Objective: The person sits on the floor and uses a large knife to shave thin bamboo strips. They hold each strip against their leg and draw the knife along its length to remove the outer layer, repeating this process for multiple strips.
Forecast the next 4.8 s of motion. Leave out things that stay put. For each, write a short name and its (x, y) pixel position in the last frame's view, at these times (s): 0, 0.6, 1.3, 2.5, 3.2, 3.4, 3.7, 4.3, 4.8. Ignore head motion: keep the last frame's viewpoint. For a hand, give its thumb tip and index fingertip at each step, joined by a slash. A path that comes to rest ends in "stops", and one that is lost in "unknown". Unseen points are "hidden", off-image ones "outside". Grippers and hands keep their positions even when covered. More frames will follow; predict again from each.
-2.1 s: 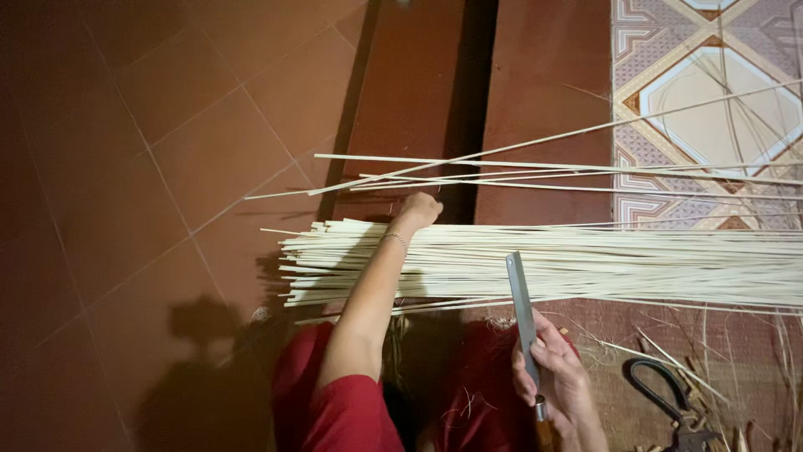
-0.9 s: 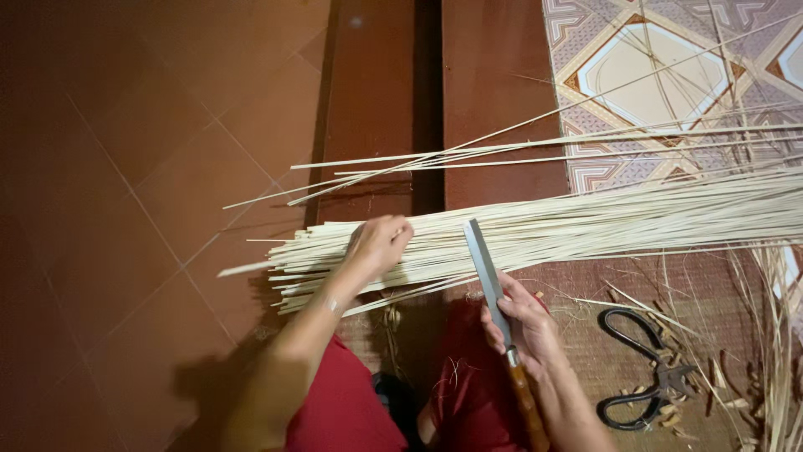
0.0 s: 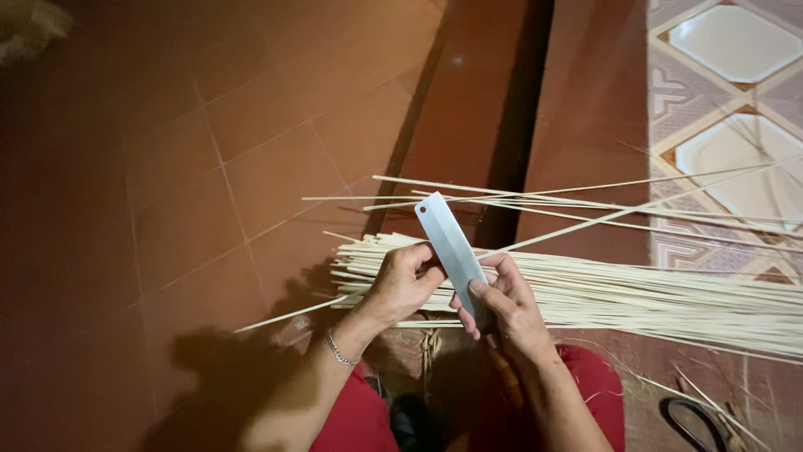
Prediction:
large knife with wooden handle: (472, 289) (497, 265) (457, 292) (544, 275) (480, 289) (479, 291) (516, 283) (554, 273) (502, 287)
thin bamboo strip: (502, 250) (496, 247) (484, 262) (501, 260) (483, 269) (476, 273) (474, 273) stops
left hand: (442, 268)/(450, 261) (419, 271)/(418, 272) (436, 270)/(444, 267) (425, 276)/(423, 276) (456, 278)/(464, 274) (460, 278)/(467, 274) (457, 281)/(456, 282) (424, 283)/(424, 283) (439, 281)/(441, 279)
right hand: (476, 282)/(473, 266) (502, 265)/(500, 250) (462, 290)/(461, 276) (553, 272)/(553, 256) (487, 292)/(485, 281) (489, 292)/(485, 281) (522, 282)/(521, 268) (563, 276)/(566, 261) (511, 288)/(511, 273)

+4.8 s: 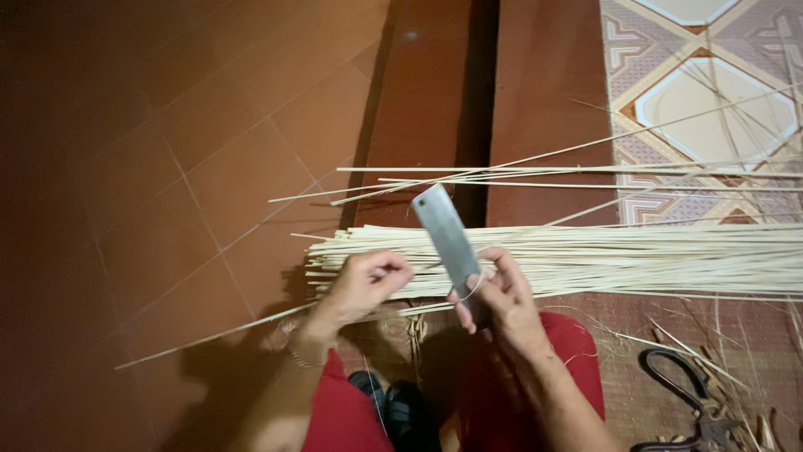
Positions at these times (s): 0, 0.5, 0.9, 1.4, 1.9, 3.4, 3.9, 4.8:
large knife with wooden handle: (465, 276) (481, 270) (517, 258) (449, 283) (496, 266) (664, 268) (462, 287) (451, 298)
thin bamboo strip: (433, 266) (420, 272) (427, 268) (426, 269) (412, 276) (289, 277) (407, 283) (387, 299)
left hand: (406, 276)/(408, 274) (415, 279)/(416, 279) (396, 281)/(396, 280) (419, 277)/(424, 274) (407, 282)/(409, 282) (334, 267)/(338, 263) (431, 275)/(437, 269) (426, 283)/(435, 281)
right hand: (474, 276)/(474, 260) (487, 271)/(488, 252) (523, 262)/(527, 245) (457, 286)/(454, 271) (504, 269)/(507, 249) (668, 257)/(675, 232) (472, 288)/(466, 264) (457, 298)/(450, 284)

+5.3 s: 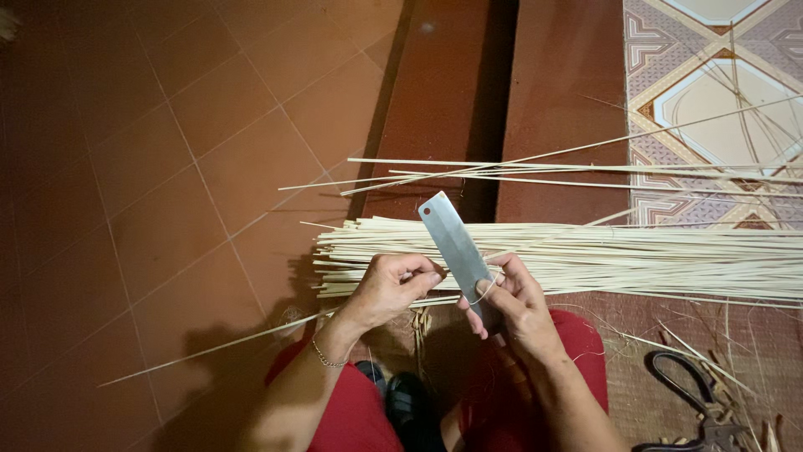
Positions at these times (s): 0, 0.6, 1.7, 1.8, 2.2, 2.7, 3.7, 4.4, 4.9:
large knife with wooden handle: (477, 282) (544, 262) (539, 266) (544, 266) (577, 259) (628, 264) (657, 275) (608, 259) (567, 249)
thin bamboo strip: (389, 291) (389, 279) (382, 284) (382, 284) (355, 284) (337, 281) (375, 250) (384, 270) (417, 253)
left hand: (436, 277)/(438, 278) (420, 273)/(424, 272) (414, 278)/(418, 278) (409, 278)/(414, 278) (389, 276)/(393, 276) (363, 273)/(368, 272) (385, 250)/(388, 249) (393, 269)/(392, 269) (392, 260)/(396, 261)
right hand: (482, 281)/(479, 269) (550, 263)/(552, 247) (545, 267)/(548, 250) (553, 265)/(556, 248) (584, 260)/(591, 244) (642, 260)/(645, 247) (660, 280)/(649, 261) (612, 253)/(610, 243) (568, 243)/(565, 226)

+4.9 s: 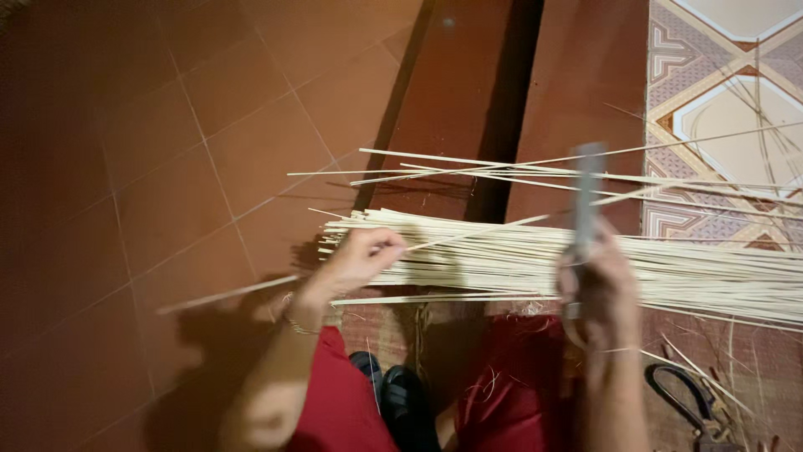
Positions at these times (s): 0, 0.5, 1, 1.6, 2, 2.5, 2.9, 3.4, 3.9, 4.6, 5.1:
large knife with wooden handle: (581, 251) (464, 268) (489, 267) (543, 262) (478, 278) (510, 271) (549, 265) (575, 266) (588, 267) (575, 268) (623, 271)
thin bamboo strip: (427, 245) (455, 247) (454, 254) (448, 259) (449, 265) (435, 266) (423, 265) (407, 265) (380, 260) (398, 265) (360, 201)
left hand: (401, 250)/(404, 252) (430, 254)/(436, 254) (434, 261)/(436, 260) (414, 264)/(415, 265) (446, 268)/(450, 266) (437, 268)/(436, 269) (419, 269)/(419, 271) (404, 267)/(405, 267) (391, 262)/(391, 263) (414, 266)/(416, 266) (357, 207)/(359, 202)
right hand: (583, 245)/(580, 228) (469, 266)/(465, 254) (497, 268)/(495, 253) (550, 261)/(553, 247) (487, 279)/(486, 264) (518, 272)/(519, 257) (557, 265)/(559, 255) (586, 263)/(588, 253) (592, 262)/(595, 254) (582, 263)/(585, 257) (637, 262)/(640, 228)

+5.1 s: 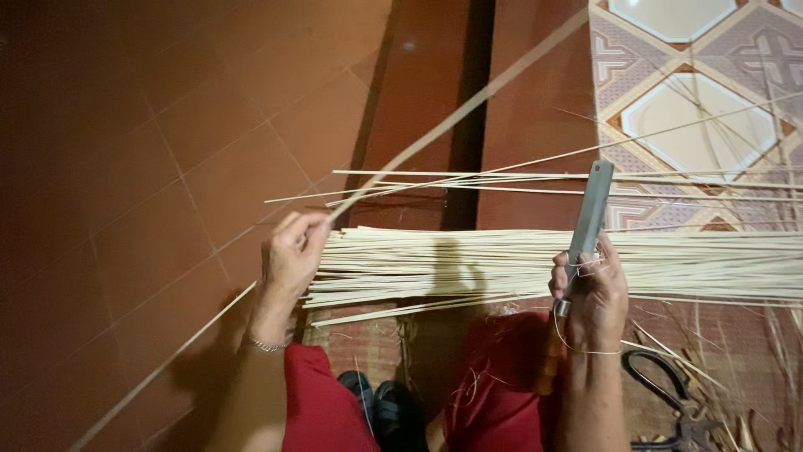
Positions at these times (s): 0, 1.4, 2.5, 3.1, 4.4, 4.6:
large knife with wooden handle: (576, 264) (466, 259) (475, 278) (503, 272) stops
thin bamboo strip: (326, 221) (450, 228) (444, 266) (440, 267) (413, 274) (408, 276)
left hand: (323, 227)/(325, 222) (391, 259)/(395, 265) (408, 279)/(405, 281) (395, 280)/(393, 284) stops
right hand: (585, 254)/(587, 223) (468, 250)/(462, 231) (483, 275)/(482, 261) (510, 265)/(513, 254) (502, 268)/(505, 258) (504, 268)/(507, 259)

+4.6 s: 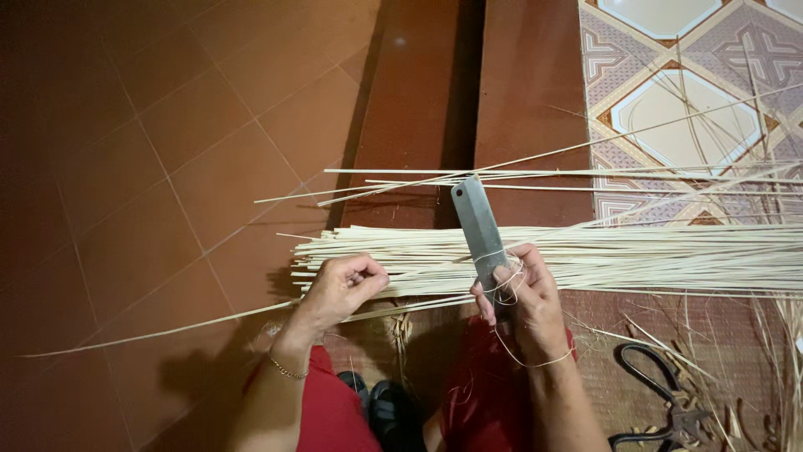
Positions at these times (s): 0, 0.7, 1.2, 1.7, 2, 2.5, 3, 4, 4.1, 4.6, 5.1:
large knife with wooden handle: (493, 272) (446, 285) (482, 277) (494, 278) (538, 265) (486, 282) (550, 264) (457, 290) (477, 282) (452, 291) (482, 283)
thin bamboo strip: (404, 276) (407, 280) (395, 283) (394, 284) (385, 285) (394, 277) (377, 277) (417, 276) (414, 276) stops
left hand: (386, 279)/(386, 282) (406, 283)/(408, 284) (396, 286)/(399, 288) (393, 287)/(395, 290) (386, 287)/(389, 287) (391, 281)/(392, 278) (374, 280)/(375, 279) (413, 279)/(410, 283) (408, 278)/(408, 281) stops
right hand: (500, 267)/(503, 257) (454, 282)/(454, 273) (490, 271)/(489, 259) (505, 272)/(501, 248) (544, 259)/(545, 248) (496, 276)/(495, 259) (563, 260)/(567, 241) (464, 284)/(458, 265) (484, 276)/(482, 265) (462, 287)/(454, 275) (491, 280)/(488, 269)

